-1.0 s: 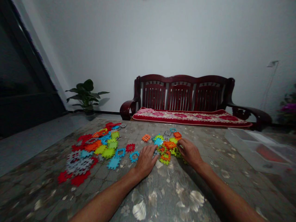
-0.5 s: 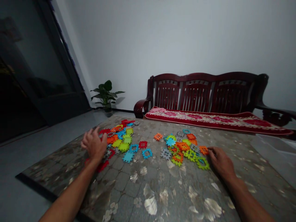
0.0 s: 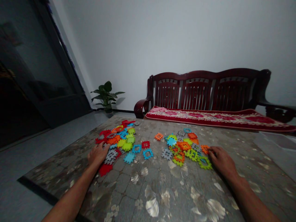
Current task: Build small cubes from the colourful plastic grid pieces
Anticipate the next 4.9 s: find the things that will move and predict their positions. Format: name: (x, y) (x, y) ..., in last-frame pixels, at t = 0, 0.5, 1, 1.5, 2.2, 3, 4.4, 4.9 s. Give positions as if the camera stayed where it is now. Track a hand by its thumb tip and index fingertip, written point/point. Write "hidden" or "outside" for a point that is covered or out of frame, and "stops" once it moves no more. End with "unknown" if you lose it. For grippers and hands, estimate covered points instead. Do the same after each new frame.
pile of colourful plastic grid pieces: (185, 149) (185, 149) (175, 153) (175, 155) (177, 154) (178, 152) stops
pile of colourful plastic grid pieces: (119, 142) (128, 140) (121, 134) stops
left hand: (108, 144)/(104, 143) (127, 147)/(126, 143) (148, 145)/(147, 140) (147, 178)/(151, 147) (157, 184)/(160, 153) (161, 168)/(166, 155) (159, 147)/(157, 134) (158, 148)/(161, 140)
right hand: (209, 151)/(206, 151) (210, 153)/(205, 152) (210, 154)/(204, 152) (209, 150)/(205, 150) (171, 189)/(168, 155) (169, 170)/(167, 152) (184, 149)/(179, 142) (180, 155)/(176, 148)

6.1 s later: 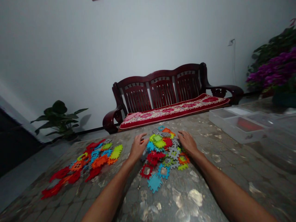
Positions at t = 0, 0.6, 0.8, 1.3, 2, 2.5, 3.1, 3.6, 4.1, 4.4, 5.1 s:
pile of colourful plastic grid pieces: (163, 154) (163, 156) (162, 156) (164, 156) (163, 164) (163, 164) (163, 164) (163, 164) (160, 165) (161, 164) (163, 165)
pile of colourful plastic grid pieces: (86, 165) (86, 165) (86, 165) (86, 165) (86, 165) (82, 166) (85, 170) (82, 171) (78, 172) stops
left hand: (147, 139)/(146, 134) (145, 132)/(147, 133) (151, 129)/(151, 130) (169, 133)/(167, 130) (125, 133)/(123, 133) (113, 141)/(109, 141) (129, 149)/(127, 148) unknown

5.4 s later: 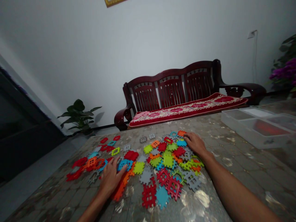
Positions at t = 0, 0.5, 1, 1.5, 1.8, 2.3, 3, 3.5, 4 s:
left hand: (124, 164)/(120, 157) (139, 161)/(136, 152) (153, 148)/(153, 146) (153, 168)/(151, 150) (145, 211)/(147, 172) (151, 172)/(153, 168) (162, 159)/(162, 149) (168, 214)/(165, 170) (161, 178)/(160, 176)

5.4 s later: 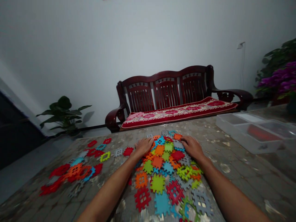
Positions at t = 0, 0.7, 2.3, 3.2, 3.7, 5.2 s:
pile of colourful plastic grid pieces: (166, 170) (166, 169) (166, 169) (161, 172) (161, 172) (159, 174)
pile of colourful plastic grid pieces: (78, 170) (74, 169) (102, 176) (118, 181) (121, 180) hidden
left hand: (153, 139)/(152, 142) (104, 147)/(100, 145) (100, 160)/(100, 158) (129, 153)/(130, 149) (131, 141)/(132, 140) (130, 147)/(126, 145)

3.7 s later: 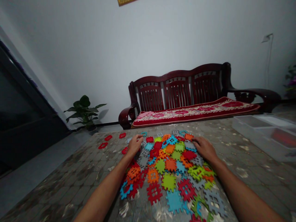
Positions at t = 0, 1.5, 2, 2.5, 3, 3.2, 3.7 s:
left hand: (143, 137)/(144, 137) (142, 143)/(138, 141) (144, 143)/(144, 140) (165, 147)/(163, 139) (153, 140)/(149, 136) (155, 145)/(150, 139) (157, 145)/(155, 143)

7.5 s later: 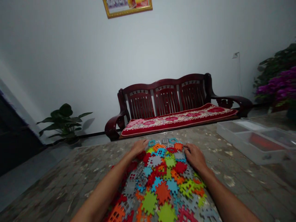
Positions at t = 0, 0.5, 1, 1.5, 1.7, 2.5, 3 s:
pile of colourful plastic grid pieces: (162, 182) (164, 180) (161, 194) (160, 192) (163, 188) (161, 184) (159, 181)
left hand: (149, 140)/(148, 144) (177, 140)/(177, 141) (141, 207)/(139, 177) (154, 209)/(149, 178) (160, 201)/(155, 174) (192, 210)/(181, 177) (188, 186)/(184, 161)
right hand: (185, 149)/(182, 147) (186, 147)/(183, 145) (186, 147)/(182, 143) (187, 151)/(183, 147) (194, 152)/(191, 149) (185, 157)/(186, 155) (182, 157)/(184, 159)

